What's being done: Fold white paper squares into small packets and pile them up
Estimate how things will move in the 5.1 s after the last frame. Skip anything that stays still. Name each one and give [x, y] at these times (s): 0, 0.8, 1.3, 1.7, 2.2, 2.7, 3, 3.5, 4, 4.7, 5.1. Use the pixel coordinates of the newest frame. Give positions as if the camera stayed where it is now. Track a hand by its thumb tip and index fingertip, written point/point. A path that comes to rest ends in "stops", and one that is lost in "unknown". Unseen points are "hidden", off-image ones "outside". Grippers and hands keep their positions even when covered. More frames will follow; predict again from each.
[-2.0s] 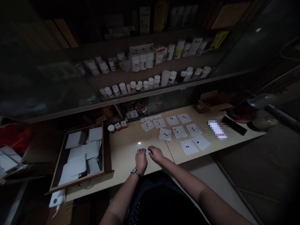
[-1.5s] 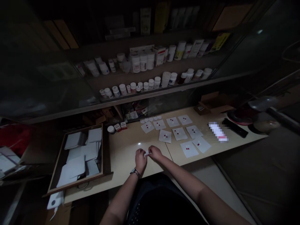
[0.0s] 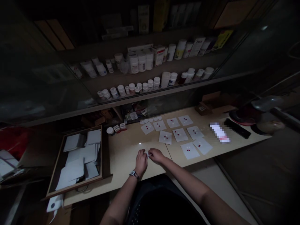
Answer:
left hand: [146, 156]/[148, 156] [146, 156]/[147, 157] [146, 156]/[147, 155] [146, 156]/[147, 157] [145, 156]/[147, 157] [143, 152]/[144, 154] [142, 152]/[143, 149] [148, 162]/[146, 152] [146, 162]/[147, 152] [145, 162]/[146, 152] [144, 159]/[144, 151]
right hand: [150, 156]/[149, 156] [149, 155]/[146, 155] [148, 156]/[147, 156] [148, 156]/[148, 157] [148, 155]/[148, 156] [146, 152]/[146, 149] [146, 151]/[147, 150] [149, 157]/[145, 151] [149, 160]/[146, 151] [149, 157]/[145, 150] [148, 154]/[147, 152]

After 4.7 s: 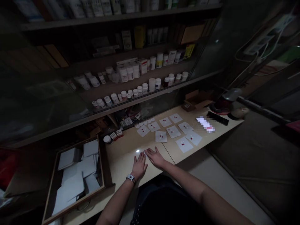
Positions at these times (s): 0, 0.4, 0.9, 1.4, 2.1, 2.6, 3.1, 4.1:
small folded white paper packet: [145, 153] [146, 152] [154, 133] [160, 118] [157, 118] stops
white paper square with red pills: [161, 136] [161, 136] [161, 136] [161, 136] [160, 143] [150, 154] [145, 161] [145, 162]
left hand: [146, 164]/[146, 154] [145, 162]/[144, 153] [149, 142]/[148, 136] [157, 143]/[156, 136] [158, 151]/[157, 146] [148, 165]/[146, 159] [142, 172]/[142, 164] [145, 169]/[145, 165]
right hand: [149, 158]/[144, 152] [147, 156]/[146, 154] [156, 130]/[153, 130] [161, 118]/[158, 119] [165, 147]/[160, 145] [154, 160]/[150, 158] [149, 167]/[146, 166] [147, 161]/[143, 159]

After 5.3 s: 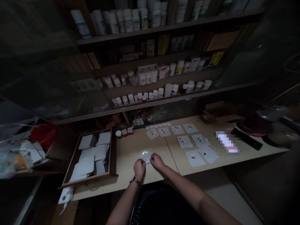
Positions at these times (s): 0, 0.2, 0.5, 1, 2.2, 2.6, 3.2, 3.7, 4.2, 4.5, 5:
left hand: [143, 161]/[144, 164] [143, 161]/[144, 163] [142, 161]/[144, 162] [148, 168]/[148, 158] [146, 168]/[148, 159] [149, 169]/[151, 164] [150, 165]/[151, 164] [150, 167]/[149, 168] [150, 167]/[150, 167] [149, 163]/[150, 163] [148, 161]/[151, 159]
right hand: [151, 159]/[151, 161] [151, 159]/[150, 160] [150, 159]/[150, 158] [150, 157]/[150, 158] [158, 171]/[151, 163] [154, 170]/[151, 165] [155, 163]/[151, 161] [154, 162]/[153, 162] [154, 163]/[152, 161] [154, 163]/[152, 161] [152, 160]/[152, 161]

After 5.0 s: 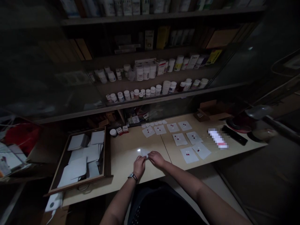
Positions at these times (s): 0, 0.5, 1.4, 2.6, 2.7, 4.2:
left hand: [144, 160]/[147, 158] [143, 156]/[141, 153] [147, 165]/[147, 155] [141, 154]/[139, 149] [141, 154]/[140, 150] [143, 154]/[143, 148]
right hand: [149, 159]/[148, 159] [147, 154]/[147, 155] [148, 155]/[146, 153] stops

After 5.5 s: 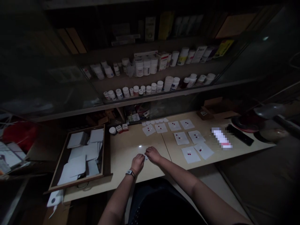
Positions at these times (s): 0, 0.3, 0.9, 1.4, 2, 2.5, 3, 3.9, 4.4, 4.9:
left hand: [143, 159]/[145, 160] [144, 161]/[146, 159] [144, 166]/[147, 157] [146, 167]/[147, 157] stops
right hand: [146, 155]/[146, 156] [147, 157]/[144, 155] [150, 159]/[145, 154] [148, 162]/[145, 154] [152, 160]/[149, 153] [148, 149]/[146, 149] [147, 151]/[145, 150] [146, 151]/[146, 152] [147, 153]/[147, 155] [149, 155]/[149, 156]

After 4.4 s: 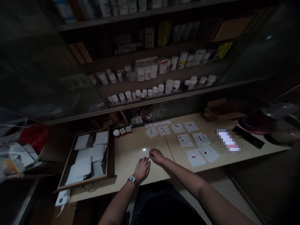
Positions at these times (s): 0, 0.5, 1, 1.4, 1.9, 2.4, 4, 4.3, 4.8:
left hand: [149, 168]/[151, 162] [151, 169]/[152, 163] [150, 168]/[152, 162] [151, 168]/[152, 163] [150, 167]/[153, 162] [153, 170]/[153, 162] [155, 172]/[154, 163] stops
right hand: [150, 156]/[150, 157] [152, 157]/[152, 159] [153, 161]/[152, 161] [153, 161]/[152, 162] [158, 167]/[153, 163] [154, 167]/[152, 158] [154, 160]/[153, 157] [153, 161]/[153, 158] [152, 160]/[153, 160]

